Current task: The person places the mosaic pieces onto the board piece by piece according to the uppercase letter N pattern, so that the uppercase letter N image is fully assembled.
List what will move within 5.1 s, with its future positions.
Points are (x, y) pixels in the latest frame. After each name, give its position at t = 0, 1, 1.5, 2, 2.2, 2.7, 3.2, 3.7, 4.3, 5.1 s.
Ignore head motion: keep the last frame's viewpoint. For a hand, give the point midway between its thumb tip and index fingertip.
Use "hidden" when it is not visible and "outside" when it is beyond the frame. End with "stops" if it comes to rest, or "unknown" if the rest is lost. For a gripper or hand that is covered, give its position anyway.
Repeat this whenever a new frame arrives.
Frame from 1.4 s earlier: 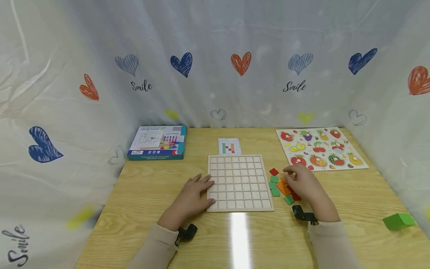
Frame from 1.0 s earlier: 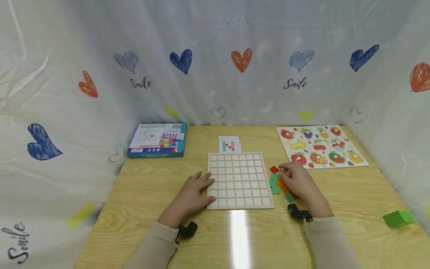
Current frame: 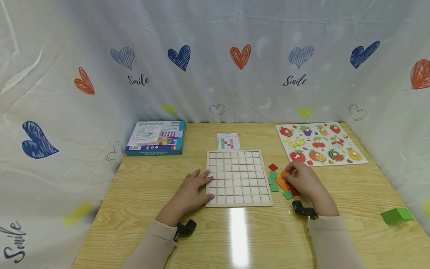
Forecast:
orange square tile: (284, 174) (243, 165) stops
orange square tile: (280, 181) (280, 181) (280, 181) (280, 181) (280, 181) (280, 181) (280, 180) (281, 178) (280, 169) (245, 172)
right hand: (283, 175) (242, 163) (241, 165) (241, 166) (247, 160) (284, 169) (279, 182) (280, 180) (278, 170) (244, 171)

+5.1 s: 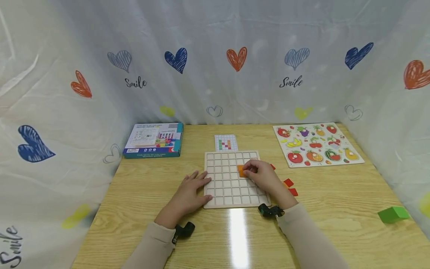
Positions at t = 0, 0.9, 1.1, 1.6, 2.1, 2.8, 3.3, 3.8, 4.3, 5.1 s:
orange square tile: (286, 186) (286, 186) (286, 186) (286, 186) (283, 187) (280, 187) (252, 169) (243, 181) stops
right hand: (242, 172) (241, 175) (242, 174) (272, 167) (281, 187) (278, 188) (253, 169) (244, 179) (243, 180) (243, 182)

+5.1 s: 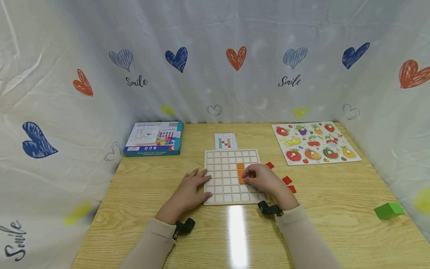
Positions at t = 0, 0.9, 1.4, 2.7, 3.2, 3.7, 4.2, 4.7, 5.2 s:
red square tile: (270, 165) (270, 165) (269, 165) (266, 163) (247, 181) (245, 187) stops
right hand: (242, 180) (267, 161) (268, 164) (264, 164) (248, 180) (243, 186) (242, 189) (246, 185) (285, 178)

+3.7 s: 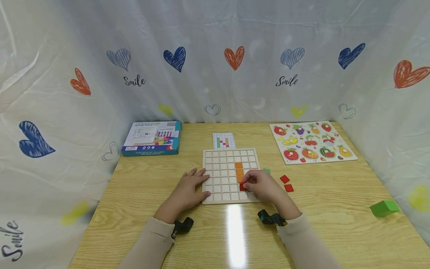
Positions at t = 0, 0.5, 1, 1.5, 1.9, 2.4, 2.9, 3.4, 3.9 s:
red square tile: (285, 179) (285, 179) (285, 179) (285, 178) (284, 177) (283, 176) (261, 175) (237, 175) (233, 177)
right hand: (242, 185) (241, 188) (244, 184) (283, 177) (283, 180) (283, 179) (261, 175) (237, 175) (232, 176)

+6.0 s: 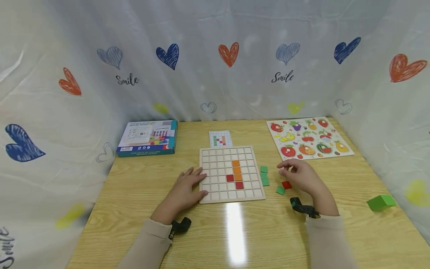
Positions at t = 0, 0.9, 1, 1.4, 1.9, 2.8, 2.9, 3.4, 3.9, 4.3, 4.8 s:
red square tile: (287, 185) (287, 183) (287, 182) (270, 170) (230, 168) (221, 170) stops
right hand: (278, 170) (284, 184) (284, 183) (269, 172) (229, 167) (219, 169) (219, 170) (220, 170) (222, 168) (253, 161) (262, 167)

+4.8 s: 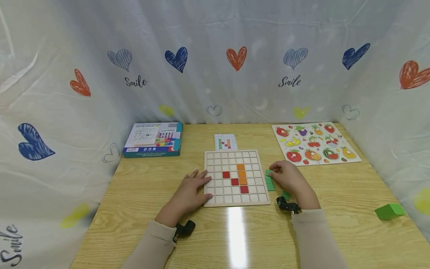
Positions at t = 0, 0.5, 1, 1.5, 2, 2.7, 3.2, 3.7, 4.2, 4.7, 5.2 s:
green square tile: (269, 173) (270, 172) (267, 170) (245, 159) (219, 164) (217, 168) stops
right hand: (268, 171) (268, 172) (267, 170) (243, 158) (218, 161) (216, 166) (216, 167) (237, 157) (265, 175) (267, 183) (269, 181)

